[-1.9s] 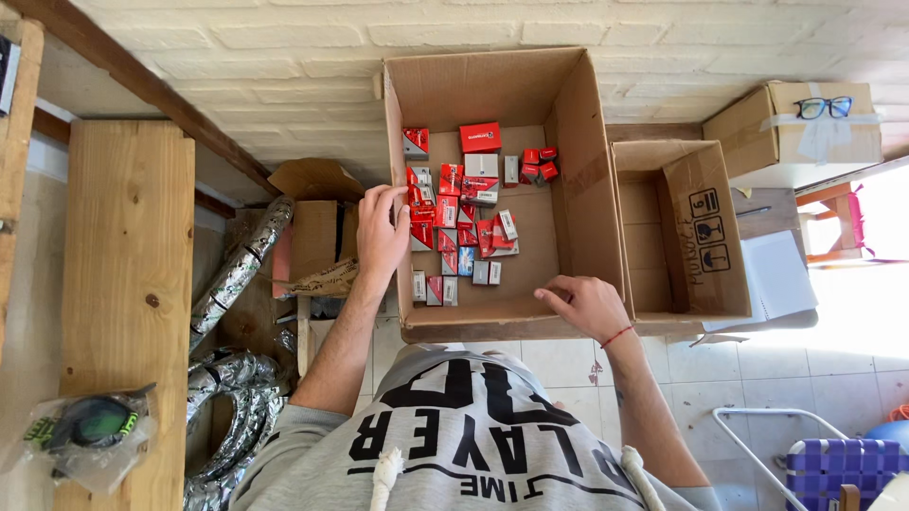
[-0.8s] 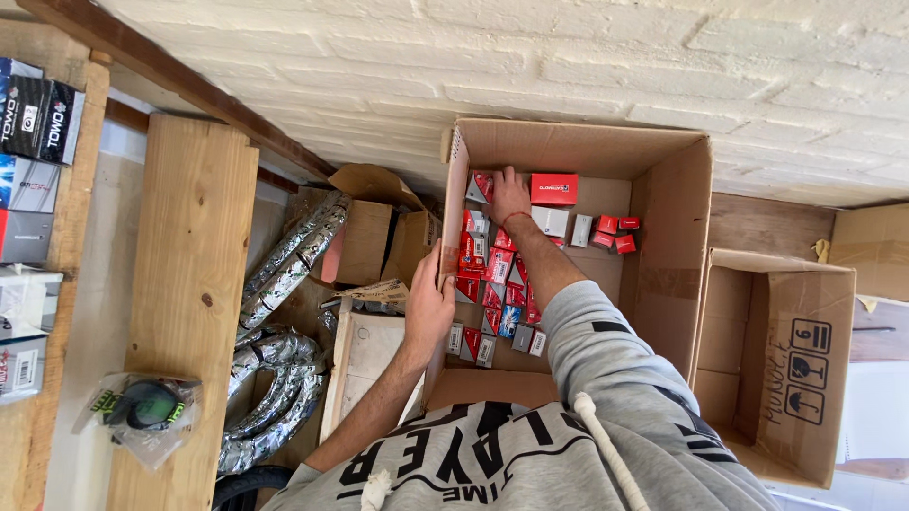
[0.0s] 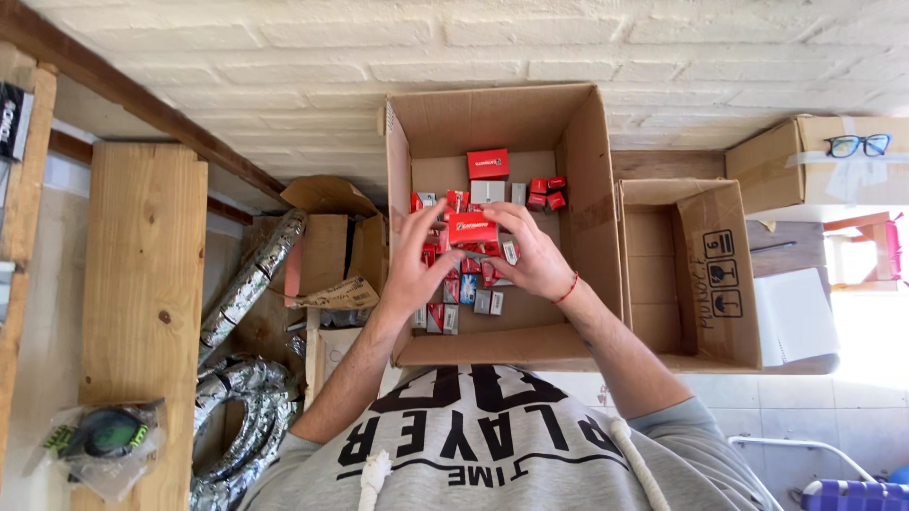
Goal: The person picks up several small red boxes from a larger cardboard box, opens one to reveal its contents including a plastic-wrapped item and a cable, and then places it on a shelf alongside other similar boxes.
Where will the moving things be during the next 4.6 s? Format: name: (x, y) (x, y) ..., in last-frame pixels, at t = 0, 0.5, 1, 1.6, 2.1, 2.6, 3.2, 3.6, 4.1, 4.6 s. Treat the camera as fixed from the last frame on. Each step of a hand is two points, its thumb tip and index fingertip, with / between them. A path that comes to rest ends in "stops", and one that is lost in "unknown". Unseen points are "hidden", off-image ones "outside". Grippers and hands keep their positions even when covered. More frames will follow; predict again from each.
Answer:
small red and grey parts box: (472, 229) (504, 297) (492, 352) (438, 427) outside outside outside outside outside outside
small black plastic part: hidden hidden hidden hidden (368, 501) outside outside outside outside outside
left hand: (462, 249)/(445, 204) (519, 308)/(486, 266) (492, 359)/(469, 329) (405, 439)/(407, 429) outside outside outside outside outside outside
right hand: (484, 257)/(482, 207) (495, 302)/(519, 258) (488, 342)/(490, 317) (450, 407)/(421, 352) outside/(324, 478) outside outside outside outside outside

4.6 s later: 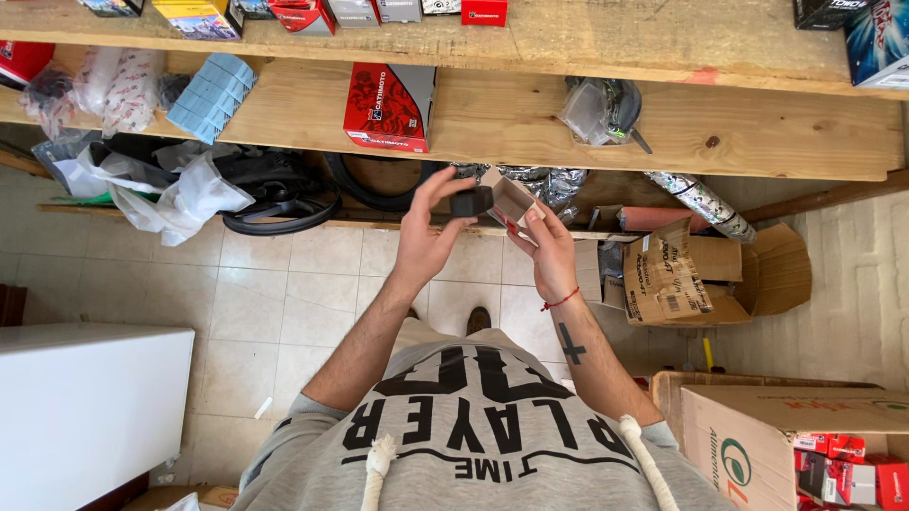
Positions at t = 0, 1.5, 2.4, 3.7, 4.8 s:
small red and grey parts box: (508, 200) (467, 205) (474, 195) (490, 192) (476, 8)
small black plastic part: (470, 202) (429, 191) hidden hidden hidden
left hand: (475, 218)/(453, 168) (415, 203)/(440, 174) (438, 186)/(448, 171) (465, 169)/(481, 167) (463, 7)/outside
right hand: (532, 212)/(530, 197) (442, 202)/(452, 176) (451, 195)/(467, 165) (476, 193)/(502, 148) (530, 322)/(535, 328)

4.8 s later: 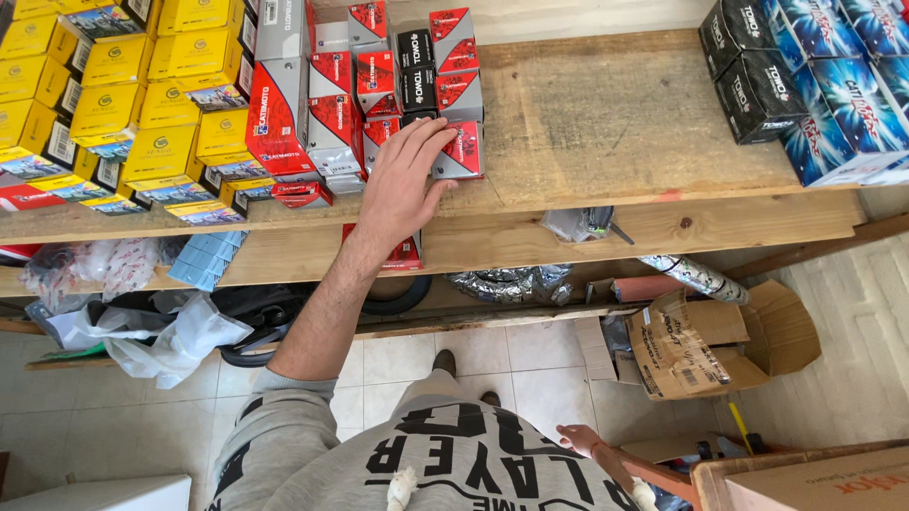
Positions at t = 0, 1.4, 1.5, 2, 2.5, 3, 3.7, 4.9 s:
small red and grey parts box: (454, 150) (408, 129) (408, 129) hidden hidden hidden hidden hidden
left hand: (453, 182)/(452, 132) (480, 365)/(476, 368) (528, 376)/(522, 378) (789, 499)/(775, 505) outside outside outside outside
right hand: (553, 426)/(559, 428) outside outside outside outside outside outside outside

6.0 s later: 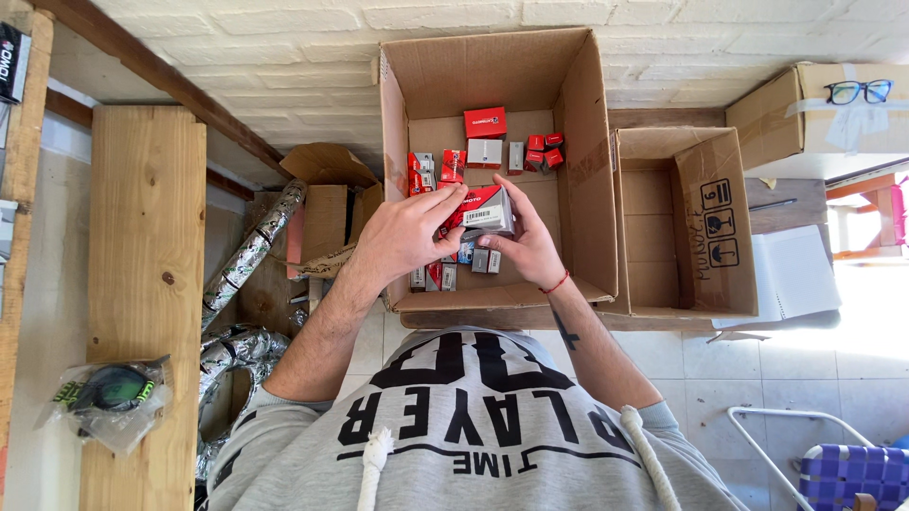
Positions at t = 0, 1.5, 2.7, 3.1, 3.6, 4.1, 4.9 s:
red and grey box with barcode label: (480, 213) (497, 209) (493, 194) (505, 157) (488, 173) (500, 175) (473, 217)
silver metal elbow pipe: hidden (503, 213) (490, 198) (476, 197) (460, 196) (459, 208) (444, 237)
left hand: (459, 227)/(464, 195) (459, 213)/(465, 173) (443, 194)/(453, 173) (437, 192)/(450, 176) (464, 202)/(468, 192) (468, 221)/(446, 196) (433, 243)/(443, 221)
right hand: (478, 241)/(502, 174) (528, 217)/(499, 172) (521, 205)/(505, 168) (507, 201)/(521, 159) (497, 213)/(494, 185) (519, 196)/(524, 163) (482, 240)/(481, 198)

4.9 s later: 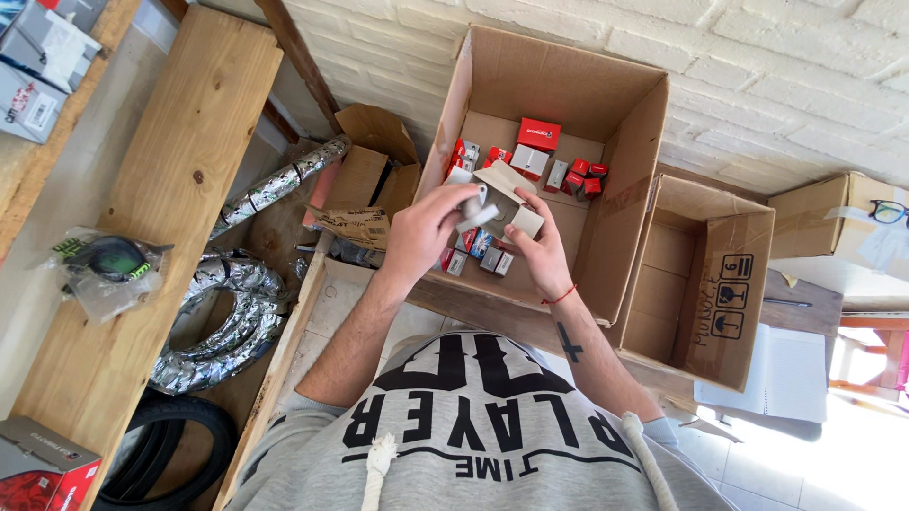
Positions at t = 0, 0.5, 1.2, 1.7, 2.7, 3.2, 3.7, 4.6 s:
red and grey box with barcode label: (504, 203) (440, 235) (381, 270) (347, 295) (337, 417) (264, 508) outside outside
silver metal elbow pipe: (473, 207) (437, 242) (384, 276) hidden hidden hidden hidden hidden
left hand: (460, 211)/(478, 191) (427, 244)/(432, 230) (352, 276)/(351, 237) (331, 313)/(313, 270) (308, 443)/(303, 416) outside outside outside
right hand: (505, 228)/(517, 190) (454, 257)/(457, 215) (421, 256)/(396, 237) (356, 309)/(367, 237) (364, 416)/(315, 358) (300, 491)/(236, 443) outside outside

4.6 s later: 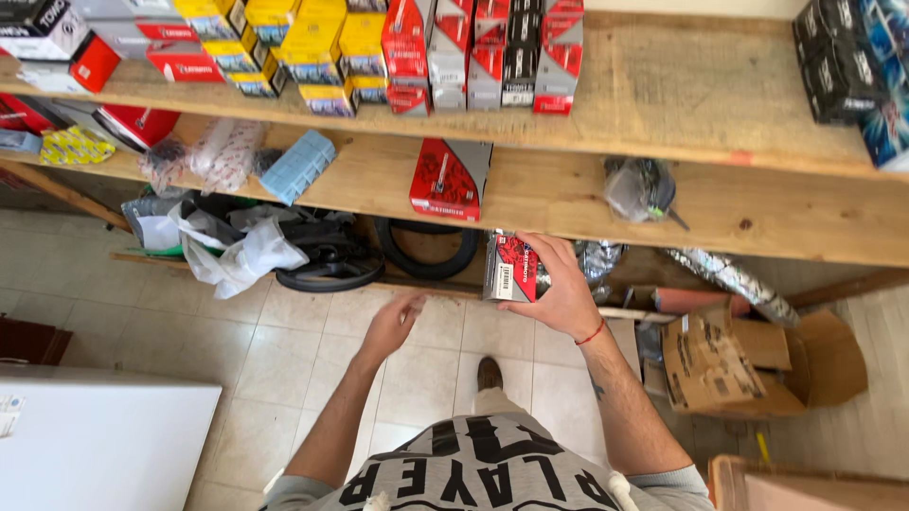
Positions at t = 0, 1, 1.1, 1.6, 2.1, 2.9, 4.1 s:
red and grey box with barcode label: (514, 267) (489, 61) (490, 60) (488, 61) (488, 61) hidden hidden
left hand: (417, 311)/(426, 290) (395, 283)/(401, 283) (389, 291)/(393, 290) (418, 280)/(421, 280) (467, 303)/(473, 306) outside outside
right hand: (497, 307)/(517, 232) (483, 96)/(499, 28) (481, 98)/(502, 33) (512, 329)/(517, 324) (537, 491)/(551, 479) outside outside

